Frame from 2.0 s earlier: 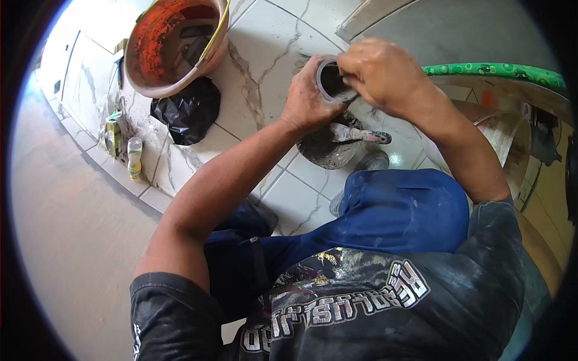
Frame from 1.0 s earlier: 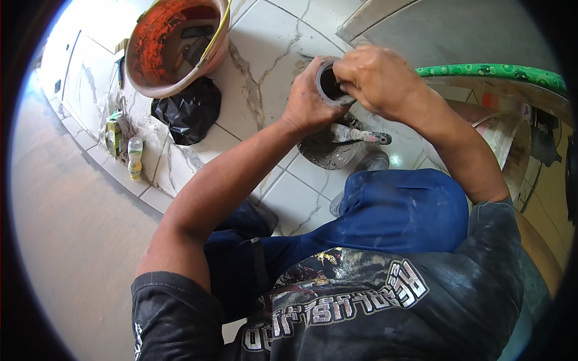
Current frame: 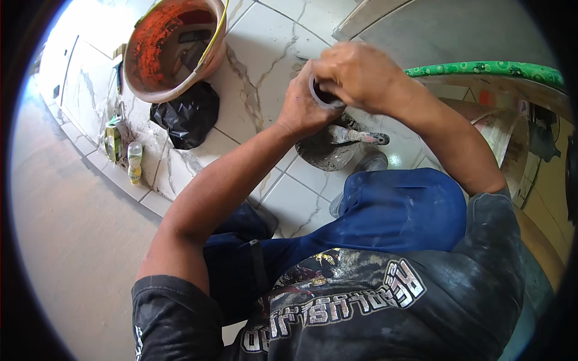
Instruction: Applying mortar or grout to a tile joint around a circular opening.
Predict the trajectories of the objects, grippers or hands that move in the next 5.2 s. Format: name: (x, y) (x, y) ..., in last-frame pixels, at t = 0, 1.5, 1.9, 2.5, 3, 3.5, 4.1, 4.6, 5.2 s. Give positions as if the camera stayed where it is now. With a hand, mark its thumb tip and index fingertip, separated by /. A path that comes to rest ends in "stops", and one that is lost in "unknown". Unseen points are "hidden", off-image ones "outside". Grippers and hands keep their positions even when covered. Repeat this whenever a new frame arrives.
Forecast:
small clear plastic cup of grout: (326, 92) (324, 79) (322, 82) (317, 73) (321, 68) (335, 75) (330, 72) (325, 67) (297, 66)
flat dark scraper blade: hidden (328, 82) (341, 52) (344, 59) (345, 67) (338, 57) (333, 60) (346, 50) (325, 29)
left hand: (346, 98)/(333, 64) (344, 96)/(327, 58) (340, 98)/(322, 62) (336, 83)/(315, 54) (336, 78)/(315, 48) (349, 91)/(328, 49) (345, 88)/(324, 44) (343, 86)/(323, 41) (314, 87)/(293, 41)
right hand: (331, 76)/(330, 72) (328, 75)/(333, 67) (342, 56)/(348, 47) (356, 64)/(367, 54) (357, 66)/(365, 63) (337, 64)/(341, 57) (339, 61)/(340, 52) (364, 46)/(366, 37) (340, 13)/(337, 20)

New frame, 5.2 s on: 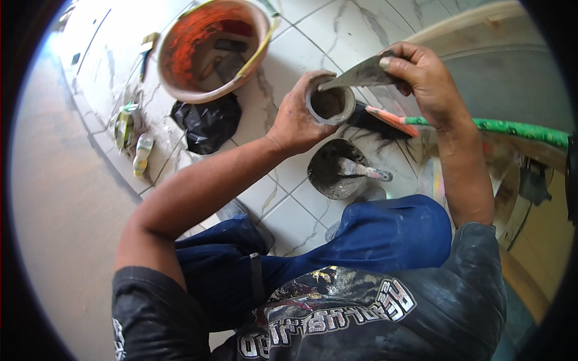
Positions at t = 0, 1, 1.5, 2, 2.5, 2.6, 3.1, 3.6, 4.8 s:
small clear plastic cup of grout: (330, 100) (242, 139) (263, 150) (302, 178) (301, 186) (302, 187) (303, 191) (306, 194) (305, 188)
flat dark scraper blade: (363, 74) (229, 46) hidden hidden hidden hidden hidden hidden hidden
mortar-crusted putty knife with handle: (362, 170) (362, 170) (361, 168) (351, 165) (358, 159) (356, 153) (335, 160) (344, 164) (340, 151)
left hand: (341, 121)/(330, 77) (253, 154)/(245, 116) (271, 167)/(272, 130) (300, 192)/(311, 166) (301, 200)/(310, 174) (302, 201)/(311, 175) (302, 205)/(311, 180) (306, 208)/(316, 179) (304, 203)/(314, 175)
right hand: (379, 63)/(374, 68) (248, 49)/(250, 51) (368, 169)/(370, 159) (364, 172)/(362, 168) (370, 170)/(368, 162) (365, 168)/(364, 163) (348, 169)/(347, 166) (358, 171)/(357, 166) (355, 163)/(354, 162)

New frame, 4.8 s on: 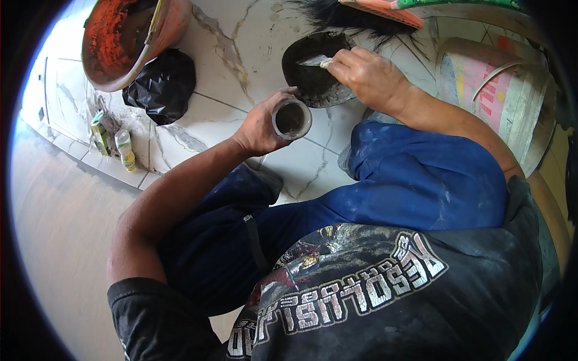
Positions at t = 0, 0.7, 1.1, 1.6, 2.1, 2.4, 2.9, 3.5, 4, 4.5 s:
small clear plastic cup of grout: (291, 119) (292, 116) (292, 119) (314, 118) (336, 119) (340, 122) (293, 98) (304, 90) (301, 90) (301, 97)
mortar-crusted putty knife with handle: (326, 62) (338, 67) (354, 72) (369, 68) (367, 86) (365, 91) (388, 81) (380, 60) (363, 52) (369, 53)
left hand: (296, 138)/(298, 100) (296, 136)/(297, 97) (297, 137)/(299, 97) (318, 139)/(321, 102) (337, 140)/(339, 101) (341, 142)/(344, 103) (297, 121)/(301, 81) (304, 113)/(309, 73) (304, 114)/(309, 71) (306, 116)/(310, 82)
right hand: (345, 73)/(343, 72) (354, 75)/(350, 69) (372, 80)/(369, 69) (386, 83)/(382, 71) (381, 99)/(380, 87) (376, 103)/(376, 93) (407, 90)/(398, 76) (394, 56)/(399, 49) (360, 50)/(366, 42) (368, 46)/(379, 43)

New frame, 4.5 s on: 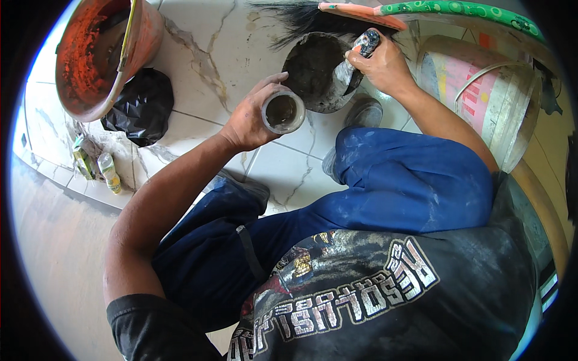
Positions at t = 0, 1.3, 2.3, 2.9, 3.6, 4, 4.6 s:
small clear plastic cup of grout: (283, 111) (283, 112) (286, 111) (288, 111) (305, 93) (323, 73) (329, 65)
mortar-crusted putty knife with handle: (351, 62) (331, 70) (340, 74) (338, 78) (405, 73) (419, 69) (406, 89)
left hand: (288, 129)/(291, 95) (289, 135)/(292, 98) (291, 135)/(294, 96) (292, 135)/(295, 96) (310, 113)/(311, 70) (339, 105)/(330, 53) (347, 98)/(336, 54)
right hand: (349, 53)/(361, 49) (331, 74)/(333, 61) (342, 77)/(342, 64) (347, 73)/(347, 63) (440, 77)/(432, 54) (457, 103)/(467, 68) (434, 125)/(458, 115)

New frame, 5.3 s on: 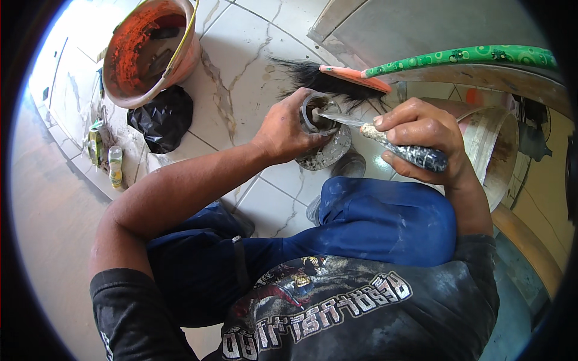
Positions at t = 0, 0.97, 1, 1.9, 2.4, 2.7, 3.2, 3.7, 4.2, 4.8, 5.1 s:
small clear plastic cup of grout: (320, 115) (312, 104) (313, 106) (277, 124) (278, 148) (279, 150) (277, 152) (272, 150) (282, 128) (307, 114) (304, 115)
mortar-crusted putty knife with handle: (368, 130) (378, 134) (380, 136) (343, 124) (322, 134) (310, 140) (322, 137) (325, 132) (371, 127) (361, 129) (366, 137)
left hand: (328, 135)/(317, 101) (316, 136)/(329, 96) (317, 137)/(330, 96) (278, 146)/(288, 114) (279, 169)/(286, 137) (280, 171)/(288, 138) (279, 174)/(287, 142) (274, 172)/(281, 138) (285, 150)/(289, 117) (314, 143)/(318, 105) (315, 143)/(317, 106)
right hand: (385, 160)/(393, 138) (411, 182)/(410, 170) (411, 183)/(411, 171) (350, 123)/(357, 112) (316, 139)/(321, 129) (307, 147)/(310, 135) (320, 140)/(326, 133) (339, 128)/(341, 118) (398, 136)/(402, 116) (381, 161)/(392, 152) (393, 169)/(401, 163)

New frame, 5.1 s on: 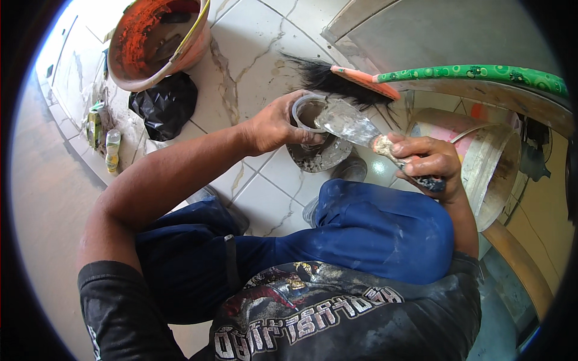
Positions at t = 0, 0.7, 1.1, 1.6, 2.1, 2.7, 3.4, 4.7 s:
small clear plastic cup of grout: (312, 114) (292, 118) (215, 132) (169, 108) (146, 110) (138, 86) (137, 62) (156, 39)
flat dark scraper blade: hidden hidden (151, 25) (162, 20) (170, 22) (85, 55) (64, 71) (135, 37)
mortar-crusted putty knife with handle: (376, 142) (362, 131) (342, 135) stops
left hand: (321, 143)/(326, 106) (295, 144)/(300, 104) (222, 157)/(222, 114) (183, 123)/(162, 93) (162, 120)/(141, 97) (154, 96)/(132, 79) (153, 63)/(127, 51) (172, 41)/(150, 26)
right hand: (398, 176)/(408, 171) (378, 138)/(385, 122) (378, 133)/(384, 121) (183, 31)/(192, 21) (187, 39)/(200, 21) (111, 24)/(113, 17) (90, 42)/(84, 36) (146, 32)/(143, 28)

